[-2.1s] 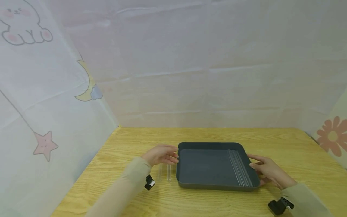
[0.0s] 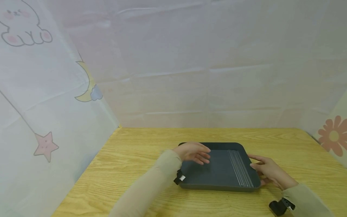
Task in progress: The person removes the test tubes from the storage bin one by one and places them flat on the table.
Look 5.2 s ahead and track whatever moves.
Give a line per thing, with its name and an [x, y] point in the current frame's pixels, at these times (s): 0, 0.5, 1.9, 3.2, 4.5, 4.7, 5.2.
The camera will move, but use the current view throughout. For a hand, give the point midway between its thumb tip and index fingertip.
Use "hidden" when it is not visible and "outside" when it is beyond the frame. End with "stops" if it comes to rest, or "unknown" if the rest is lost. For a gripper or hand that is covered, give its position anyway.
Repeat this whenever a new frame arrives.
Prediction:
clear glass test tube: [236, 168] [236, 168] [236, 168] [237, 167] [220, 160] [217, 158] [212, 155]
left hand: [214, 152] [220, 152] [231, 158] [241, 160] [226, 146] [224, 143] [220, 141]

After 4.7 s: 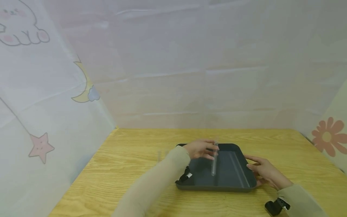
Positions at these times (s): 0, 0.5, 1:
clear glass test tube: [215, 159] [209, 156] [205, 157]
left hand: [222, 144] [217, 142] [214, 144]

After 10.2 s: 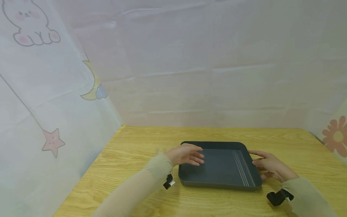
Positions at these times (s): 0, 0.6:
left hand: [205, 149] [216, 148]

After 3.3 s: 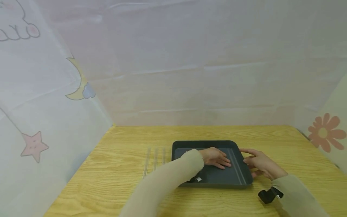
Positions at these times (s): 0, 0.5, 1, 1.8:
clear glass test tube: [234, 167] [235, 167] [235, 166] [227, 162]
left hand: [232, 158] [236, 159] [240, 163] [235, 156]

